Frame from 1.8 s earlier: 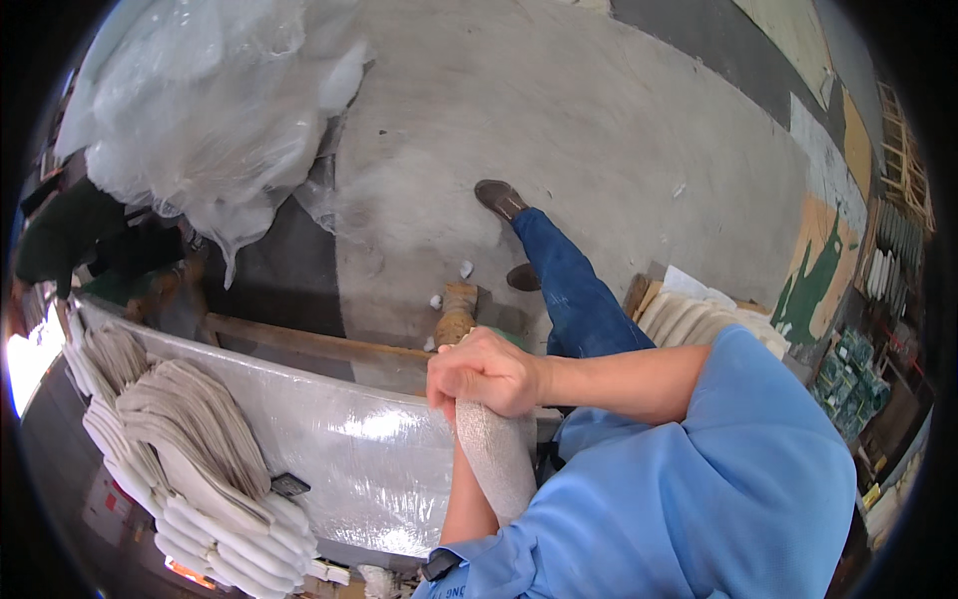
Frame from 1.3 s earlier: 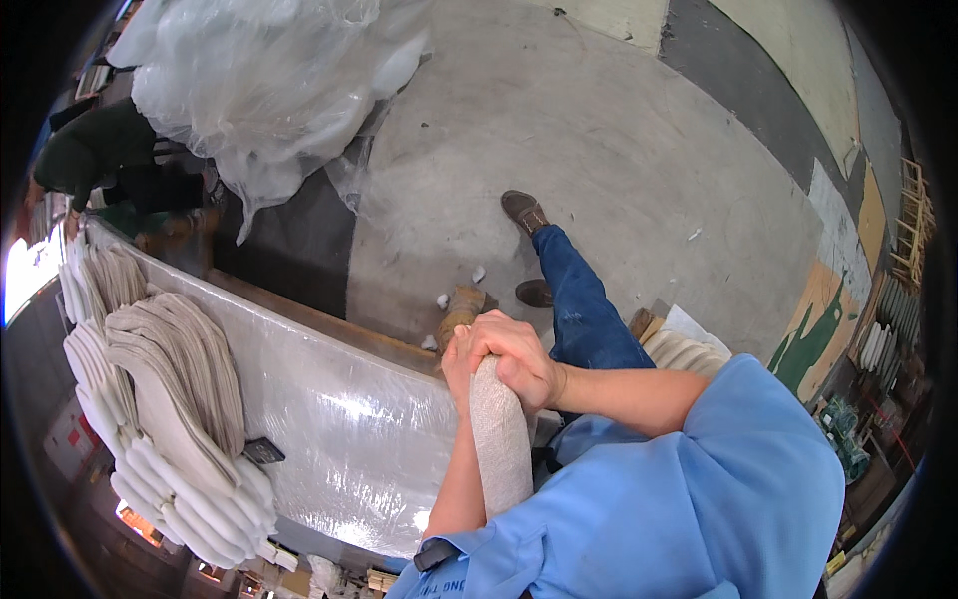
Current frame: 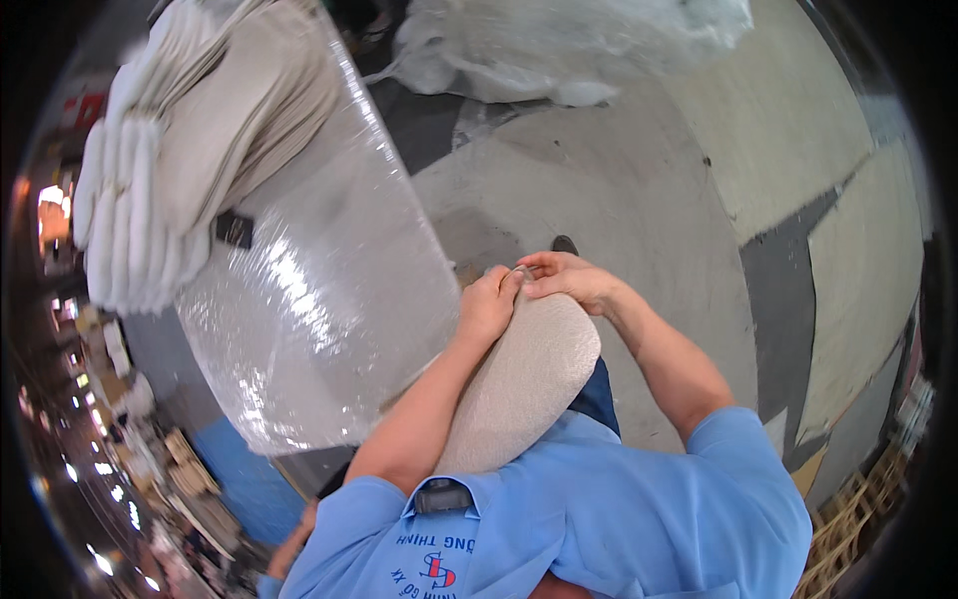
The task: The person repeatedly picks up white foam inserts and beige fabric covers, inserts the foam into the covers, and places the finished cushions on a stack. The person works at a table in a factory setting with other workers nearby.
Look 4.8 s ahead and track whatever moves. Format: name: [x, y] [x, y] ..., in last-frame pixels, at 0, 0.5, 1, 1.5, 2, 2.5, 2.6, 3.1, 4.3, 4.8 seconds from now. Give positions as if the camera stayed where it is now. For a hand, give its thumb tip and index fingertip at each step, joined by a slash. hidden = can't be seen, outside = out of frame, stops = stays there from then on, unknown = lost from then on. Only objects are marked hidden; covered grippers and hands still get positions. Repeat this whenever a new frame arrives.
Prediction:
beige fabric-covered foam cushion: [519, 382] [495, 384] [490, 354] [344, 361] [371, 414] [412, 373] [434, 364] [453, 352] [472, 359] [496, 374]
left hand: [515, 276]/[506, 286] [400, 374]/[403, 378] [332, 412]/[347, 404] [311, 431]/[301, 403] [342, 448]/[310, 400] [385, 414]/[365, 364] [404, 406]/[382, 350] [484, 319]/[487, 277] [521, 275]/[515, 287] [512, 273]/[502, 283]
right hand: [524, 288]/[514, 269] [527, 288]/[535, 280] [526, 277]/[536, 273] [486, 300]/[483, 295] [439, 315]/[431, 294] [542, 235]/[545, 225] [557, 231]/[560, 216] [494, 287]/[486, 291] [521, 275]/[507, 285] [502, 287]/[507, 292]

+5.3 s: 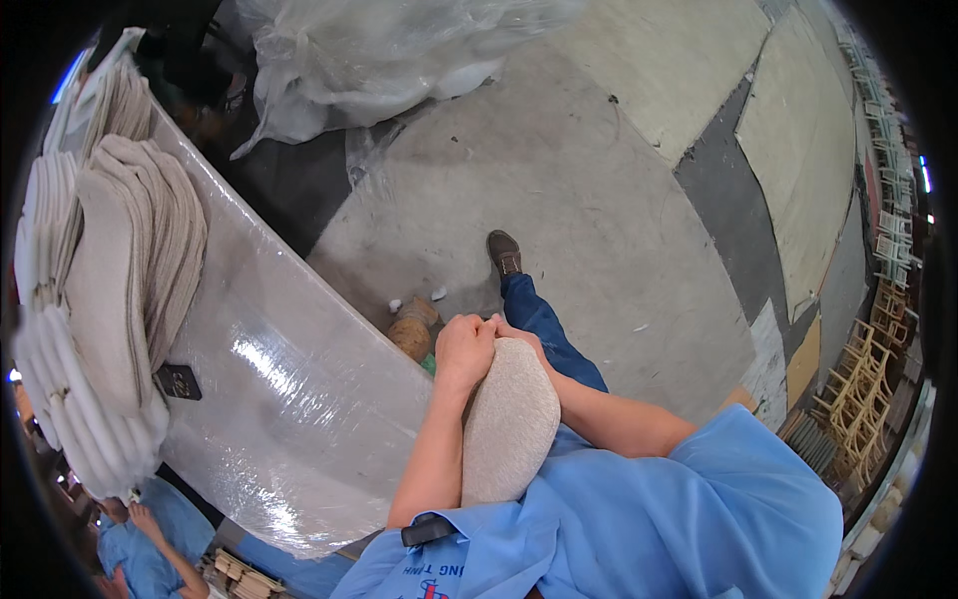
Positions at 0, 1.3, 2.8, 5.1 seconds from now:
beige fabric-covered foam cushion: [509, 419] [500, 408] [474, 422] [472, 440]
left hand: [493, 323]/[483, 334] [473, 323]/[463, 335] [409, 451]/[420, 448] [420, 505]/[416, 500]
right hand: [493, 322]/[491, 337] [516, 340]/[493, 335] [405, 384]/[414, 360] [404, 393]/[374, 366]

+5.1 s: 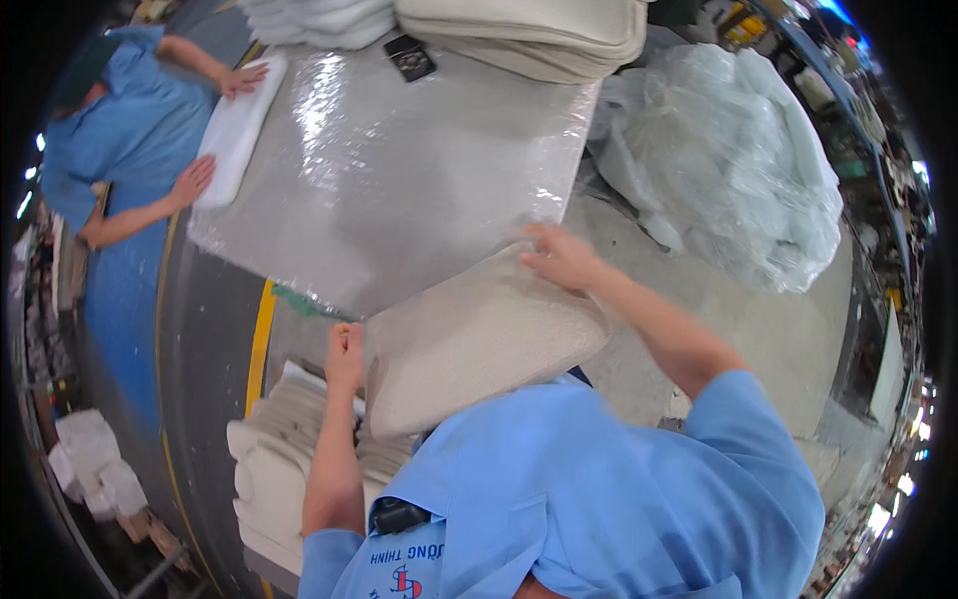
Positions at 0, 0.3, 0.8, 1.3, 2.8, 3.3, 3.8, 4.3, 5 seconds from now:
beige fabric-covered foam cushion: [482, 337] [474, 338] [479, 337] [416, 207] [481, 329] [475, 327] [467, 319] [462, 310] [474, 326]
left hand: [365, 324]/[354, 321] [411, 396]/[390, 392] [385, 344]/[396, 361] [391, 263]/[362, 230] [432, 290]/[411, 282] [443, 261]/[433, 270] [413, 288]/[401, 298] [387, 262]/[384, 268] [382, 317]/[379, 339]
right hand: [520, 260]/[522, 231] [553, 309]/[582, 279] [542, 265]/[567, 277] [529, 263]/[508, 263] [502, 243]/[508, 239] [489, 222]/[498, 225] [519, 272]/[516, 258] [542, 258]/[552, 229] [543, 251]/[572, 265]

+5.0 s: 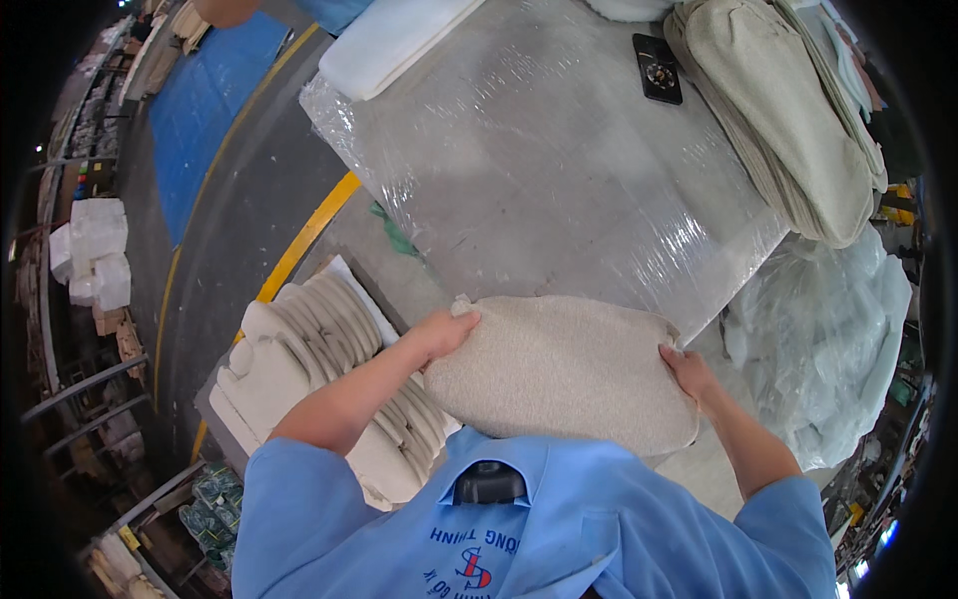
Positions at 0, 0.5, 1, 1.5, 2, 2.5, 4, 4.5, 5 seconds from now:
beige fabric-covered foam cushion: [561, 371] [564, 367] [560, 374] [571, 357] [648, 334] [592, 305] [664, 313] [692, 305] [719, 297]
left hand: [481, 316]/[460, 324] [459, 343]/[443, 346] [466, 312]/[450, 334] [463, 239]/[462, 250] [646, 87]/[688, 147] [654, 234]/[675, 220] [688, 215]/[681, 222] [725, 206]/[712, 237] [716, 171]/[713, 213]
right hand: [659, 343]/[667, 360] [680, 390]/[681, 380] [667, 362]/[673, 384] [699, 356]/[685, 351] [566, 468]/[598, 427] [722, 211]/[719, 191] [699, 225]/[696, 216] [733, 283]/[710, 280] [741, 304]/[718, 297]

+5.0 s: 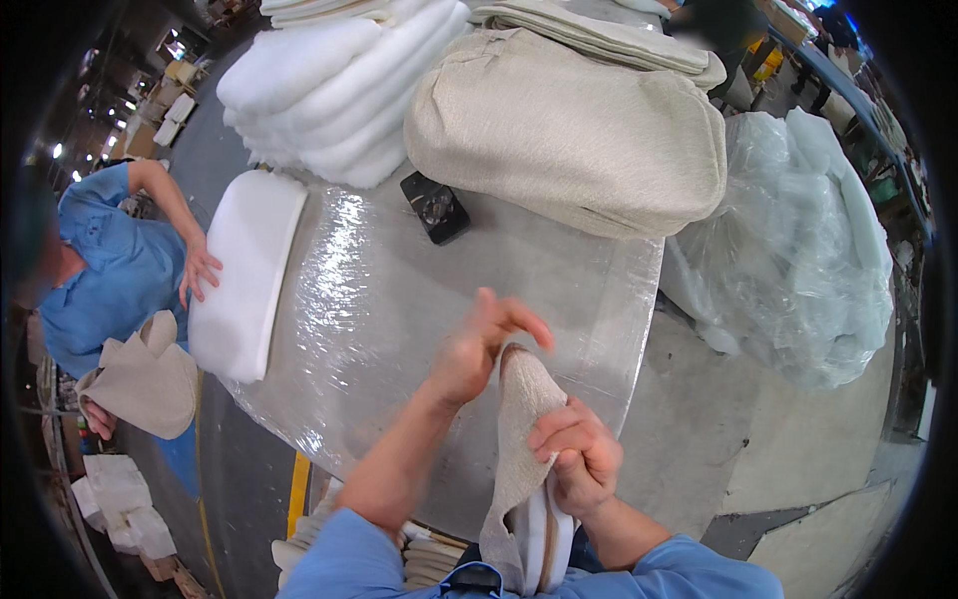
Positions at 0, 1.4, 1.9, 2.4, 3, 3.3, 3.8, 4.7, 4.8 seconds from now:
beige fabric-covered foam cushion: [531, 464] [506, 469] [489, 502] [499, 478] [503, 471] [508, 462] [508, 453] [502, 465] [497, 470]
left hand: [495, 305]/[533, 336] [510, 396]/[534, 420] [460, 361]/[502, 404] [473, 436]/[458, 345] [477, 402]/[471, 364] [483, 396]/[479, 366] [480, 391]/[485, 365] [465, 311]/[499, 309] [495, 318]/[520, 329]
right hand: [558, 460]/[540, 457] [512, 510]/[503, 506] [511, 511]/[500, 506] [512, 403]/[498, 348] [505, 369]/[498, 353] [510, 364]/[510, 358] [517, 382]/[522, 385] [518, 393]/[511, 397] [513, 391]/[505, 393]

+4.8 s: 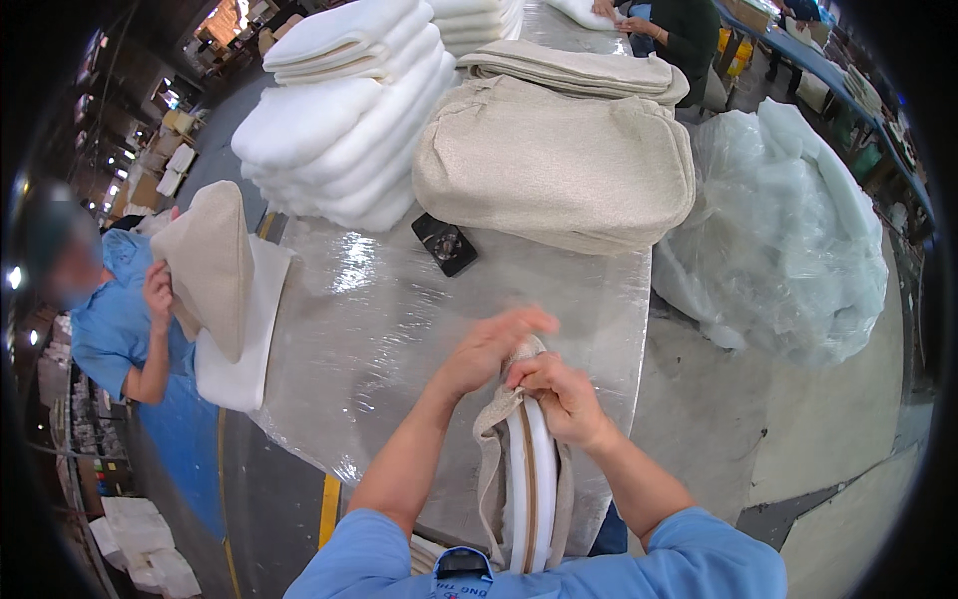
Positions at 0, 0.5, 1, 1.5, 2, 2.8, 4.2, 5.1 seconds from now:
beige fabric-covered foam cushion: [525, 457] [501, 466] [567, 470] [614, 469] [602, 456] [593, 433] [608, 475] [599, 483]
small white foam scrap: hidden hidden hidden hidden hidden hidden [571, 445] [328, 487]
left hand: [515, 327]/[537, 336] [426, 352]/[442, 350] [423, 494]/[429, 475] [558, 582]/[542, 522] [586, 510]/[569, 445] [576, 509]/[575, 467] [583, 455]/[544, 404] [336, 482]/[330, 479]
right hand: [535, 389]/[528, 390] [593, 422]/[579, 403] [720, 387]/[681, 380] [684, 302]/[649, 312] [631, 410]/[676, 322] [548, 536]/[541, 533] [567, 428]/[556, 425] [584, 438]/[592, 372]

